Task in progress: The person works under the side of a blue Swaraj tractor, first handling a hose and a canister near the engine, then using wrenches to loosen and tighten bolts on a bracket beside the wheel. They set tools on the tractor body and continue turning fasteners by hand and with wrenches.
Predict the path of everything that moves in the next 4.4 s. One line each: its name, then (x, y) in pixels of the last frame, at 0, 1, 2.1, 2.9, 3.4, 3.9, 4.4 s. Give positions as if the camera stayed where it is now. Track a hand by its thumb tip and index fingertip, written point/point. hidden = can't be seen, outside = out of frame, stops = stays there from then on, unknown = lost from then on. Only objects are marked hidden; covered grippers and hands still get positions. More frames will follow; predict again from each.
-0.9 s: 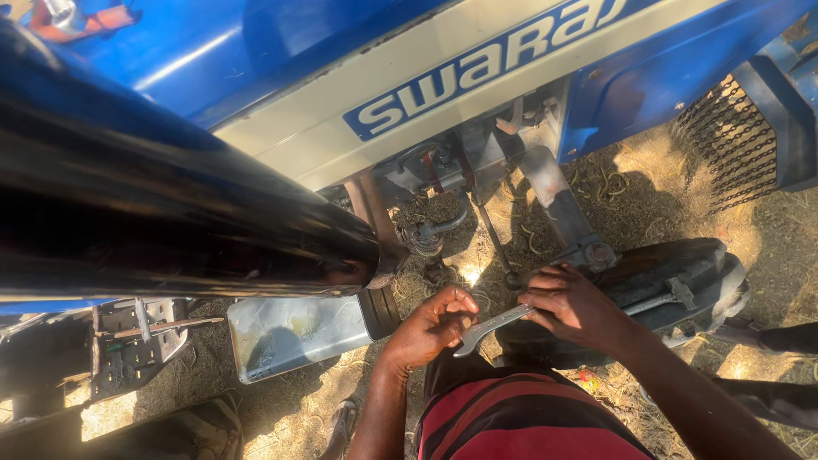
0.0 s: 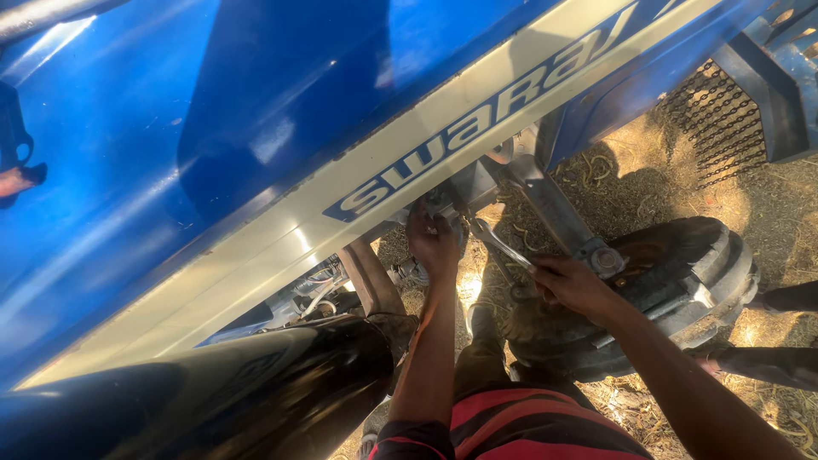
silver open-ended wrench: (507, 250) (486, 197) (501, 212) (463, 245) (474, 261) (495, 224) (490, 221)
left hand: (439, 220)/(424, 197) (446, 218)/(428, 204) (466, 264)/(464, 251) (444, 326)/(448, 317) (440, 296)/(436, 281) (439, 240)/(428, 220) (437, 234)/(423, 214)
right hand: (535, 272)/(529, 271) (510, 215)/(501, 195) (513, 229)/(520, 220) (459, 248)/(456, 261) (465, 265)/(463, 271) (484, 225)/(486, 233) (482, 223)/(484, 231)

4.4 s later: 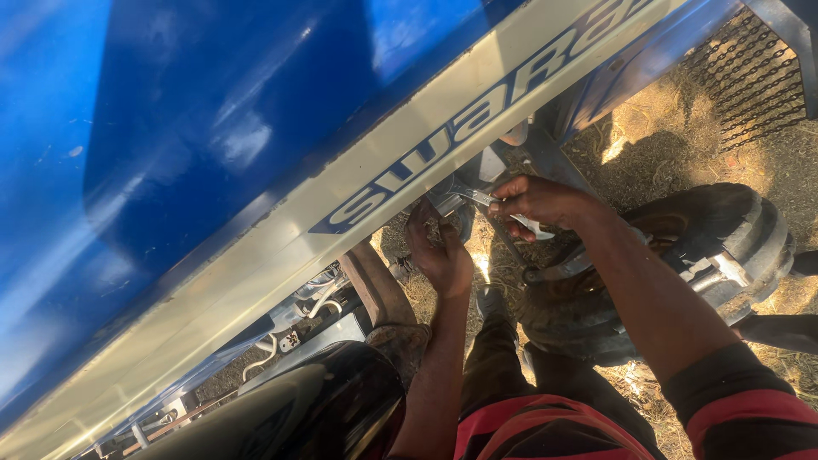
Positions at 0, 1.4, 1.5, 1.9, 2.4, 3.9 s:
silver open-ended wrench: (501, 208) (508, 202) (507, 204) (478, 234) (499, 188) (494, 214)
left hand: (444, 228)/(427, 206) (465, 287)/(462, 274) (465, 289)/(462, 276) (469, 278)/(466, 267) (472, 295)/(473, 282) (495, 327)/(493, 319)
right hand: (493, 212)/(495, 220) (500, 203)/(503, 213) (498, 206)/(498, 211) (473, 235)/(478, 246) (495, 189)/(502, 183) (478, 210)/(485, 220)

